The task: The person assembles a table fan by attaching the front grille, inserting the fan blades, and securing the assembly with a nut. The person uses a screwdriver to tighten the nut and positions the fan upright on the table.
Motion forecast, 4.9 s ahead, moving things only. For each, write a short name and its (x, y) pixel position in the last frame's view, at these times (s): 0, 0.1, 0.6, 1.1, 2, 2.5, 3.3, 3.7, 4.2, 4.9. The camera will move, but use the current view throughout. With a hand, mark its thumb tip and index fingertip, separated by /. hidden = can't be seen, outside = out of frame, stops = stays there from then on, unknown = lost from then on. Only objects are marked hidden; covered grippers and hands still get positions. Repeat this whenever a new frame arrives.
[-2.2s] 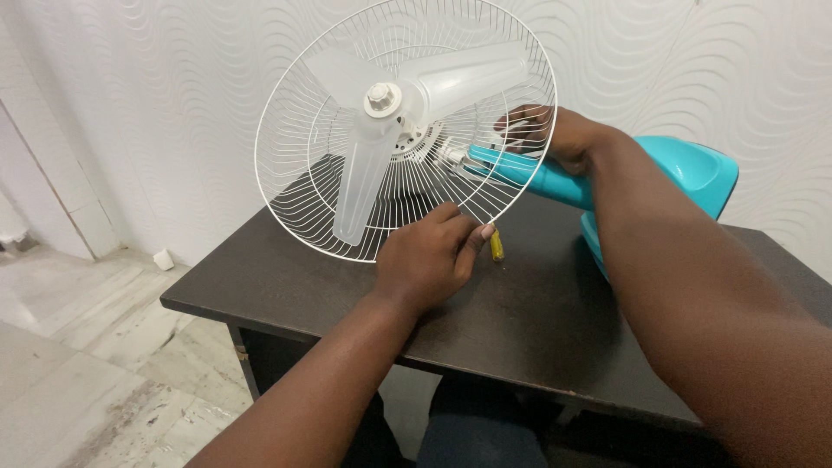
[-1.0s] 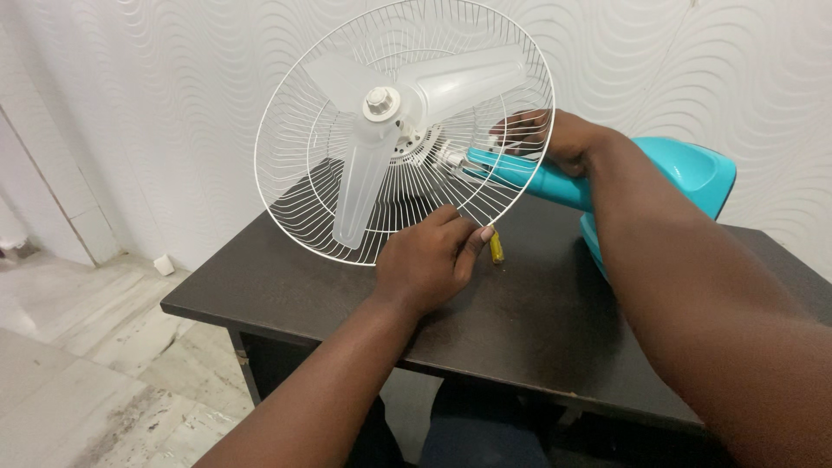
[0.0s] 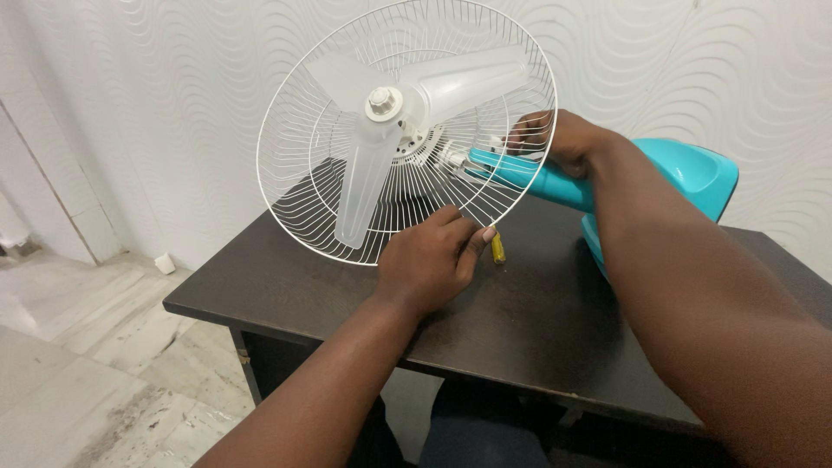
turquoise table fan with white grille: (463, 157) (463, 157) (471, 161) (472, 160) (469, 99) (536, 82) (538, 85) (541, 78) (550, 82) (549, 85)
left hand: (490, 232)/(473, 244) (490, 233)/(473, 243) (488, 236)/(472, 243) (492, 233)/(475, 242) (461, 207)/(480, 207) (499, 156)/(485, 136) (508, 147)/(489, 141) (507, 153)/(489, 144) (499, 166)/(473, 165) (491, 187)/(477, 163)
right hand: (501, 143)/(499, 142) (507, 148)/(508, 144) (505, 159)/(506, 139) (495, 187)/(500, 131) (479, 140)/(496, 83) (508, 102)/(560, 68) (491, 168)/(525, 133) (496, 212)/(536, 178) (503, 219)/(529, 201) (513, 224)/(522, 219)

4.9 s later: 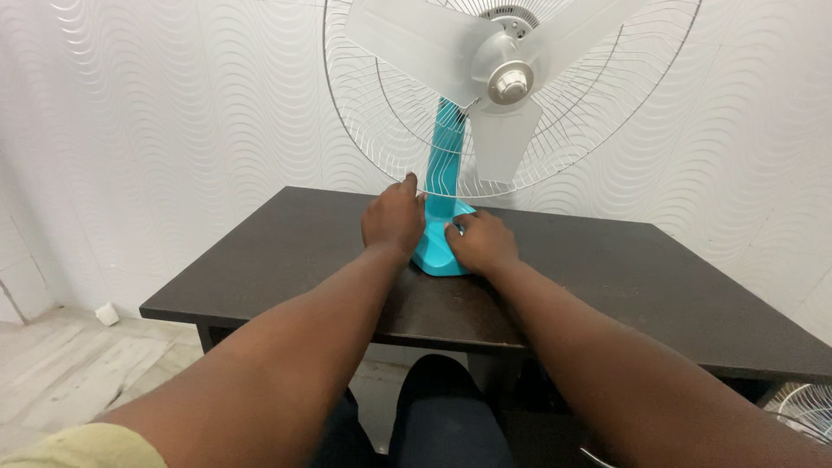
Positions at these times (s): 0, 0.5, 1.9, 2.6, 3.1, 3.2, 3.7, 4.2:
left hand: (424, 196)/(412, 176) (426, 217)/(425, 185) (438, 237)/(442, 228) (380, 204)/(411, 200) (344, 225)/(395, 209) stops
right hand: (447, 227)/(455, 223) (451, 229)/(456, 224) (461, 235)/(469, 231) (568, 229)/(517, 218) (577, 247)/(517, 225) (575, 247)/(517, 227) (576, 247)/(518, 229) (578, 249)/(519, 233)

